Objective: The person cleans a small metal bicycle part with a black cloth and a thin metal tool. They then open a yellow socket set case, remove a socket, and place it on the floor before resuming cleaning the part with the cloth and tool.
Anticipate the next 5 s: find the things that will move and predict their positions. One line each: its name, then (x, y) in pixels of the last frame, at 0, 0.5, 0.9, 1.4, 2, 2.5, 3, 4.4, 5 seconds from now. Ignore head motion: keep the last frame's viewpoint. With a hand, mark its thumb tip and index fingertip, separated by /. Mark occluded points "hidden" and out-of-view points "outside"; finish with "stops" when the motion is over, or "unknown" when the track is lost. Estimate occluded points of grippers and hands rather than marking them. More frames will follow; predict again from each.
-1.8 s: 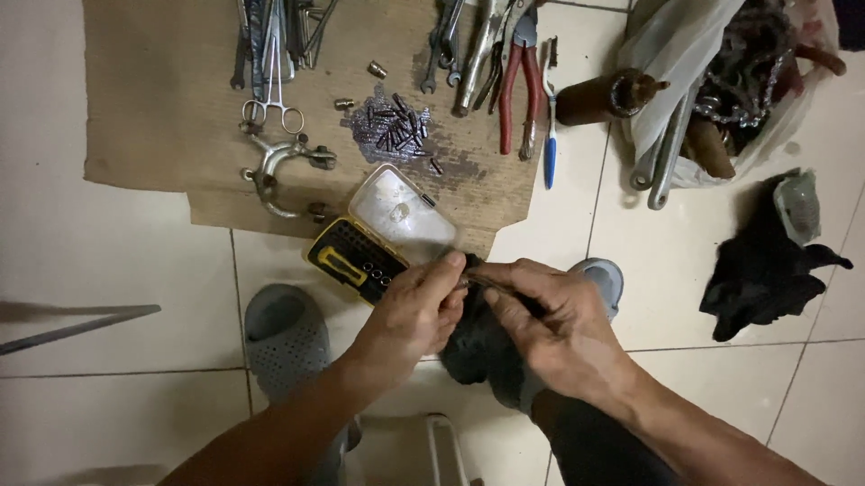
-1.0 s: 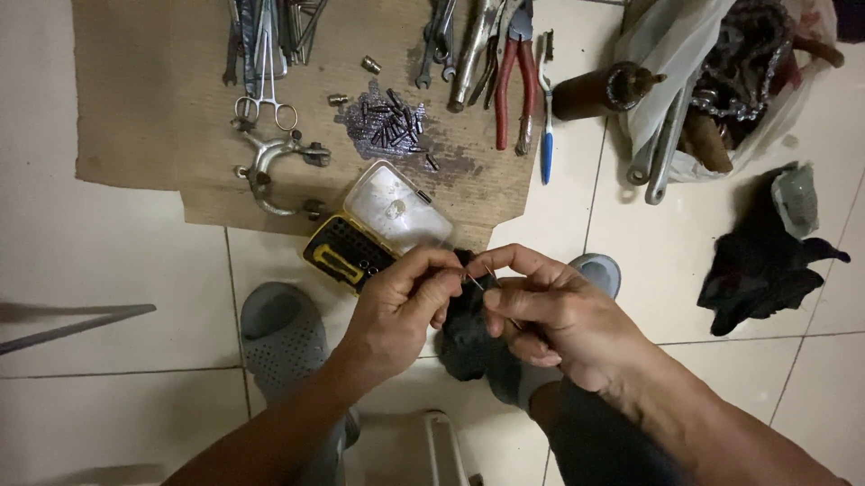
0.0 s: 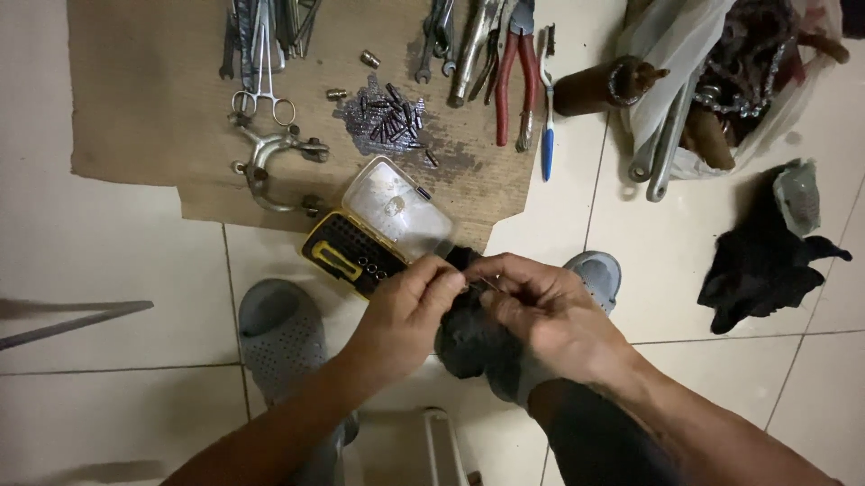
small silver metal socket: (466, 283) (454, 279) (439, 288) (419, 289) (432, 279) hidden hidden (464, 284) (471, 285)
thin metal tweezers: (495, 286) (474, 280) (500, 216) (483, 215) stops
black cloth: (468, 331) (468, 331) (468, 331) (468, 331) (468, 325) (461, 317) (457, 302) (440, 338) (440, 338)
left hand: (456, 280)/(456, 292) (442, 260)/(445, 302) (432, 283)/(439, 300) (411, 280)/(428, 298) (423, 285)/(430, 283) (443, 313)/(424, 337) (442, 335)/(434, 339) (453, 289)/(457, 267) (390, 289)/(380, 272)
right hand: (486, 297)/(461, 281) (479, 288)/(460, 277) (497, 220)/(492, 193) (420, 294)/(420, 247) (478, 302)/(483, 288) (465, 313)/(463, 309) (465, 324)/(476, 323) (467, 299)/(465, 275) (478, 290)/(462, 262)

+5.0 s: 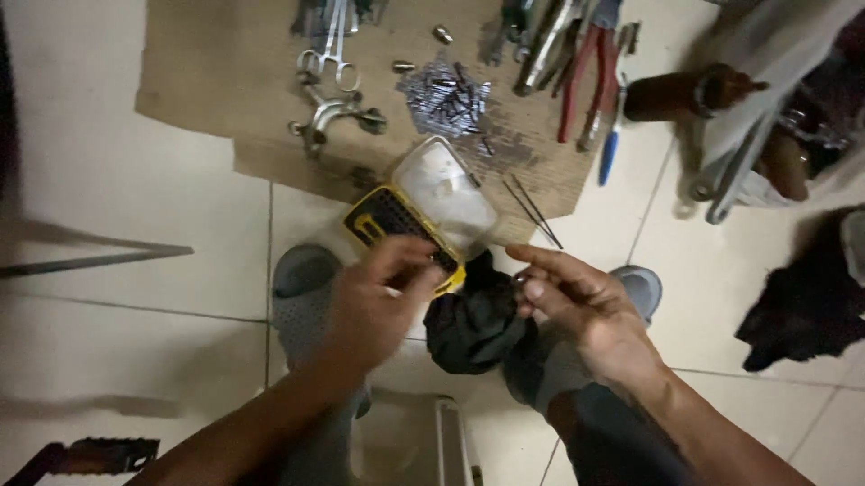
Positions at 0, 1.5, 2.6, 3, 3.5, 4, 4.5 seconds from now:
small silver metal socket: (520, 279) (473, 287) (480, 246) stops
thin metal tweezers: (532, 212) (532, 212) (486, 236) (490, 231) (484, 232) (486, 232) (485, 245)
left hand: (437, 272)/(428, 252) (472, 298)/(468, 286) (485, 259)/(473, 241) (494, 263)/(485, 244) (485, 259)/(479, 240) (488, 259)/(479, 241) (479, 262)/(463, 244)
right hand: (528, 286)/(513, 255) (541, 245)/(559, 218) (498, 255)/(474, 228) (507, 256)/(482, 248) (502, 262)/(479, 232) (506, 263)/(482, 238) (497, 278)/(479, 238)

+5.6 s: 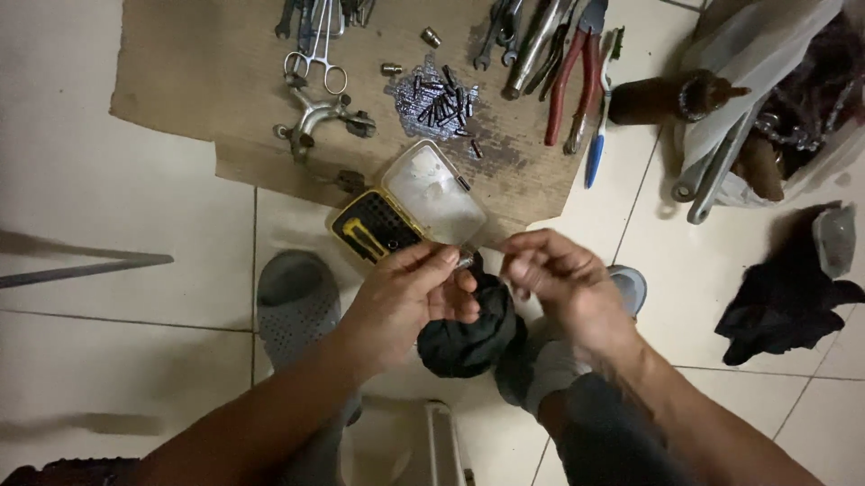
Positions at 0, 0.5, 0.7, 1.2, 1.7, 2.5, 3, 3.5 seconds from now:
small silver metal socket: (464, 262) (477, 259) (475, 260) (480, 261) (485, 267) stops
thin metal tweezers: (500, 250) (489, 268) (480, 261) (486, 262) (480, 253) (479, 252) (490, 257) (499, 243)
left hand: (455, 250)/(472, 257) (467, 255)/(472, 260) (467, 258)/(467, 264) (467, 260)/(468, 266) (472, 266)/(475, 272) (474, 267)/(477, 268) (471, 271)/(477, 268) (477, 277)/(481, 270)
right hand: (507, 264)/(503, 244) (485, 281)/(479, 248) (481, 284)/(477, 248) (487, 282)/(482, 254) (483, 281)/(478, 252) (485, 281)/(479, 261) (490, 280)/(480, 256) (506, 276)/(484, 262)

